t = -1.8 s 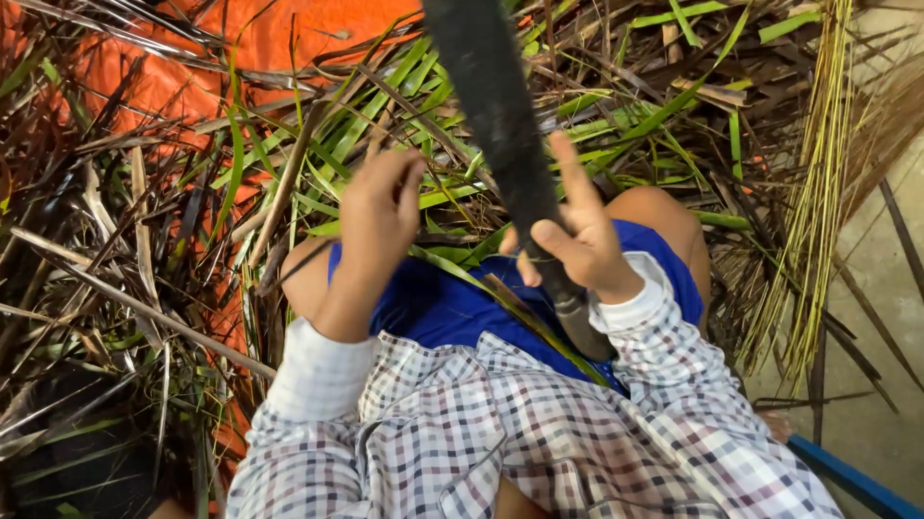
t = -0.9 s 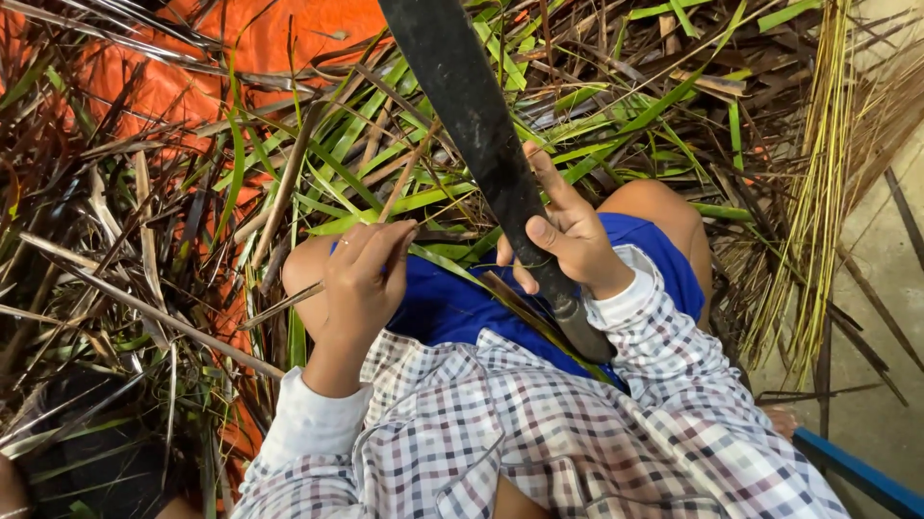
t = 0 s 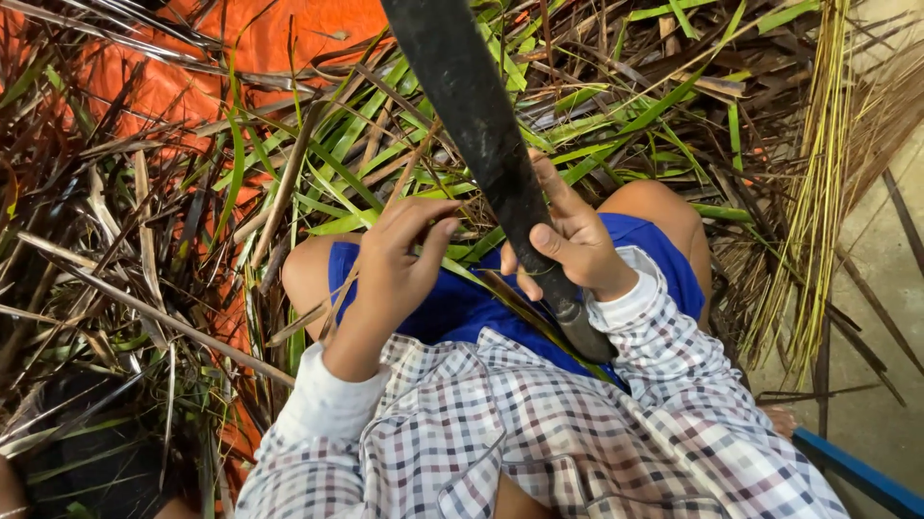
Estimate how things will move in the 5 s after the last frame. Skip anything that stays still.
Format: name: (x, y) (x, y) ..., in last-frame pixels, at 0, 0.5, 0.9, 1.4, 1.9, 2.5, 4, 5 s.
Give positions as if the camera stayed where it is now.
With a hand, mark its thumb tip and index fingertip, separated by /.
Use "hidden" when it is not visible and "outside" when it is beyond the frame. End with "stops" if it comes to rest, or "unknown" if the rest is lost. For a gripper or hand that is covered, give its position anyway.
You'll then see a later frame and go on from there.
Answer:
machete with dark blade: (491, 151) (459, 162) (468, 159) (501, 157) (509, 153) (528, 151) (570, 148) (566, 147)
dry palm leaflet with thin midrib: (459, 209) (459, 217) (468, 212) (459, 223) (443, 239) (425, 265) (402, 287) (399, 285)
left hand: (452, 215)/(460, 200) (458, 198)/(475, 215) (459, 209)/(472, 210) (447, 225)/(456, 223) (426, 241)/(437, 240) (406, 266)/(416, 269) (358, 306)/(363, 308) (326, 335)/(325, 329)
right hand: (530, 232)/(529, 153) (523, 255)/(522, 171) (528, 255)/(528, 169) (539, 247)/(546, 164) (547, 244)/(554, 157) (555, 237)/(565, 151) (581, 216)/(610, 130) (582, 226)/(607, 142)

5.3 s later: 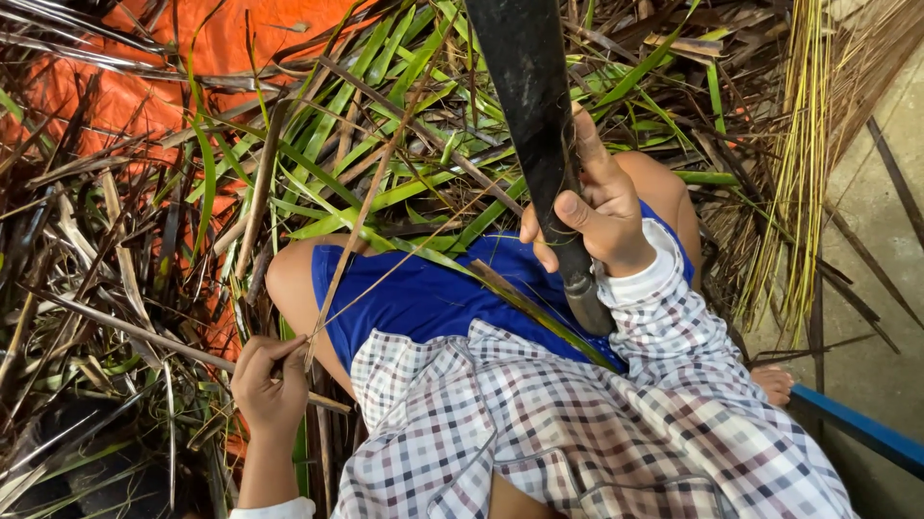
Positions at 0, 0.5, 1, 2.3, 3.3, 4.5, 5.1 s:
machete with dark blade: (540, 127) (543, 124) (554, 123) (396, 159) (455, 146) (453, 142) (564, 129)
dry palm leaflet with thin midrib: (375, 285) (340, 283) (275, 296) (388, 270) (382, 273) (377, 276) (320, 304)
left hand: (302, 343)/(303, 340) (266, 339)/(265, 337) (227, 342)/(228, 344) (348, 298)/(360, 298) (325, 315)/(340, 316) (309, 323)/(324, 326) (281, 332)/(289, 333)
right hand: (562, 203)/(583, 112) (563, 200)/(580, 111) (567, 194)/(589, 100) (490, 251)/(471, 172) (503, 236)/(491, 146) (510, 230)/(522, 132) (568, 191)/(608, 93)

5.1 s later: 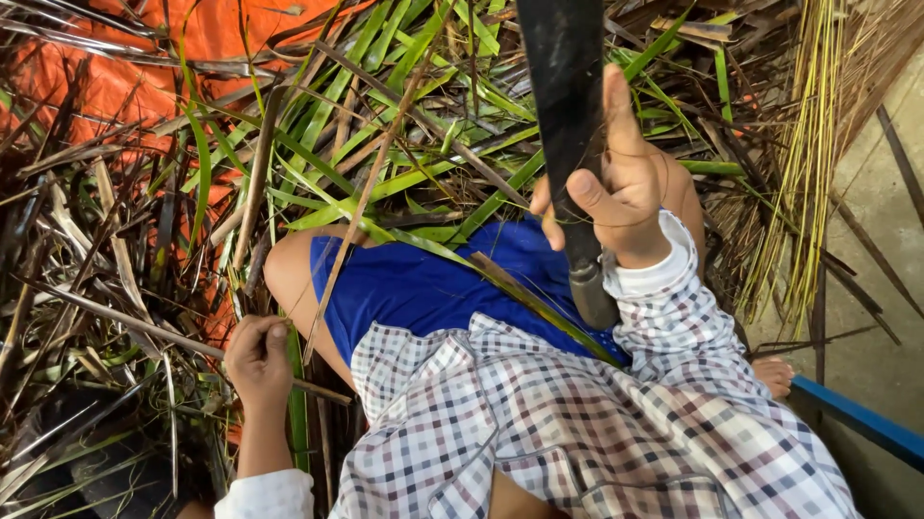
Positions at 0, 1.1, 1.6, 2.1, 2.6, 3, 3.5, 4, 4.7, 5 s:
machete with dark blade: (569, 115) (435, 137) (495, 132) (462, 144) (450, 128) (442, 140) (413, 149) (414, 152) (370, 171) (361, 176)
dry palm leaflet with thin midrib: (318, 296) (376, 264) (306, 281) (97, 276) (552, 147) (556, 177) (522, 148) (483, 187) (482, 200) (471, 201)
left hand: (279, 323)/(287, 324) (316, 306)/(327, 310) (287, 293)/(290, 288) (82, 262)/(86, 258) (320, 240)/(316, 226) (439, 269)/(438, 241) (446, 232)/(456, 258) (409, 240)/(436, 244) (423, 231)/(437, 250) (413, 231)/(429, 267)
right hand: (573, 180)/(616, 78) (503, 231)/(483, 158) (525, 199)/(514, 109) (514, 230)/(494, 136) (514, 233)/(509, 125) (507, 246)/(490, 152) (497, 255)/(480, 154) (499, 259)/(482, 171) (489, 276)/(461, 195) (481, 274)/(446, 205)

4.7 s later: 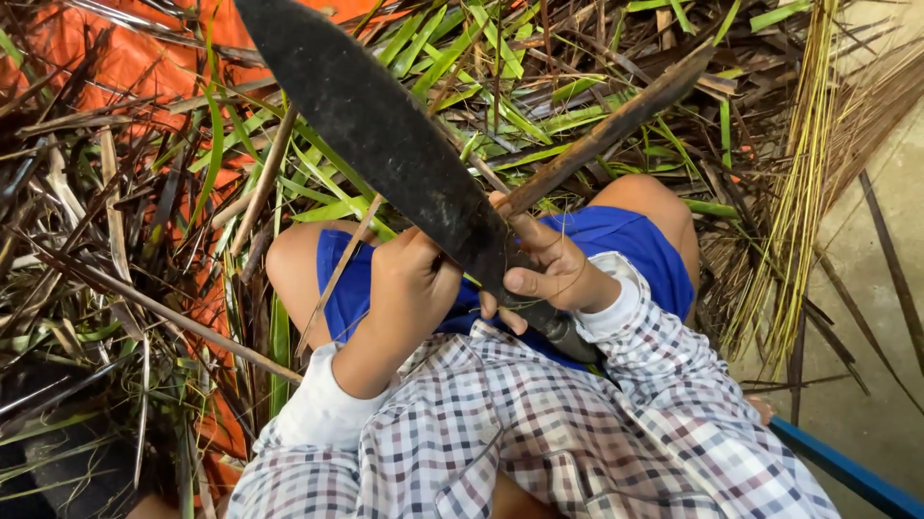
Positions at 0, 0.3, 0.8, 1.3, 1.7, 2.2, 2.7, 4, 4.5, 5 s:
machete with dark blade: (404, 166) (395, 169) (453, 158) (540, 143) (601, 132) (390, 193) (375, 204) (472, 154) (489, 145) (489, 145)
dry palm leaflet with thin midrib: (508, 206) (497, 206) (477, 211) (454, 190) (397, 163) (442, 244) hidden (446, 216) (435, 222) (432, 231)
left hand: (447, 230)/(457, 250) (438, 229)/(448, 265) (438, 230)/(453, 226) (399, 238)/(404, 233) (340, 236)/(349, 233) (404, 233)/(421, 249) (404, 243)/(409, 280) (415, 235)/(428, 236) (399, 243)/(411, 246) (387, 257)/(403, 261)
right hand: (506, 281)/(490, 199) (498, 278)/(472, 207) (513, 259)/(487, 220) (547, 197)/(537, 165) (592, 179)/(583, 161) (484, 276)/(456, 245) (478, 278)/(448, 249) (520, 239)/(498, 192) (525, 231)/(503, 182) (523, 228)/(502, 176)

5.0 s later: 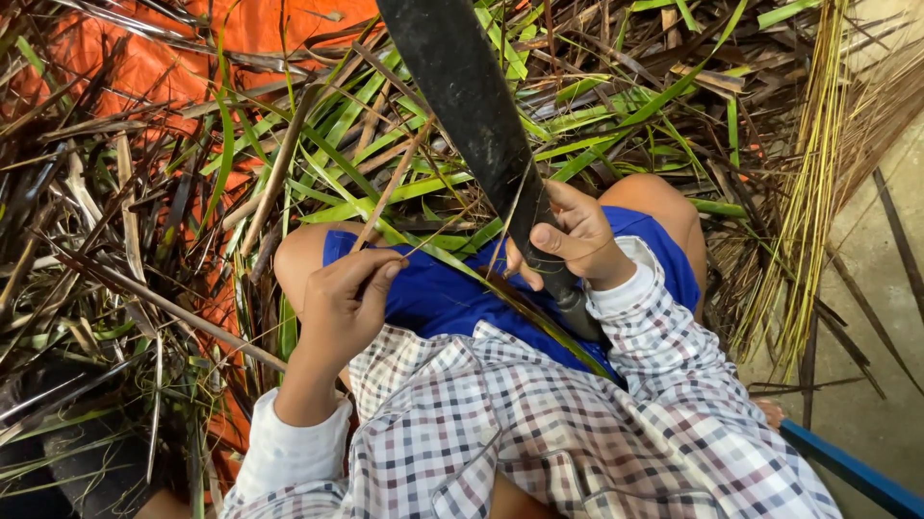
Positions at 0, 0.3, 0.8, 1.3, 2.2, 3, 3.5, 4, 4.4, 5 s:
machete with dark blade: (494, 147) (495, 144) (537, 146) (382, 210) (439, 158) (474, 152) (493, 149) (527, 158) (506, 205) (508, 202)
dry palm leaflet with thin midrib: (437, 232) (437, 236) (429, 220) (422, 246) (438, 234) (437, 231) (441, 223) (420, 205) (440, 238) (552, 222)
left hand: (393, 258)/(408, 262) (392, 265)/(407, 272) (384, 264)/(396, 267) (406, 252)/(415, 268) (409, 256)/(417, 253) (400, 261)/(408, 258) (395, 261)/(403, 258) (370, 244)/(371, 242) (409, 252)/(407, 255) (524, 211)/(536, 208)
right hand: (527, 229)/(506, 178) (527, 222)/(508, 171) (550, 204)/(538, 167) (473, 281)/(443, 252) (509, 253)/(483, 208) (522, 244)/(496, 203) (526, 237)/(508, 189) (523, 152)/(518, 127) (501, 191)/(519, 149) (579, 235)/(565, 222)

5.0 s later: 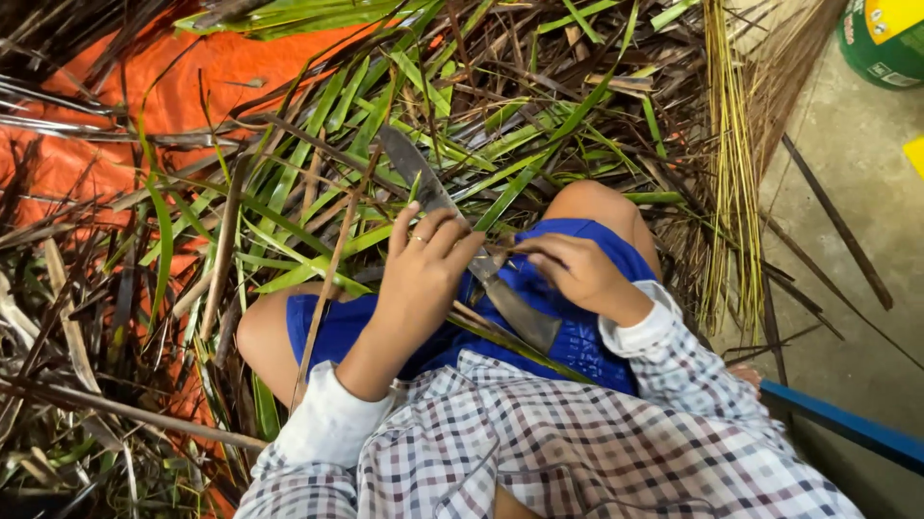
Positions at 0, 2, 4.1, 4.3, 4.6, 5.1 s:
dry palm leaflet with thin midrib: (498, 248) (743, 189) (734, 186) (739, 183) (738, 174) hidden
right hand: (527, 254)/(512, 243) (740, 244)/(736, 241) (731, 237)/(727, 233) (736, 238)/(730, 234) (740, 233)/(741, 229) (728, 288)/(749, 295)

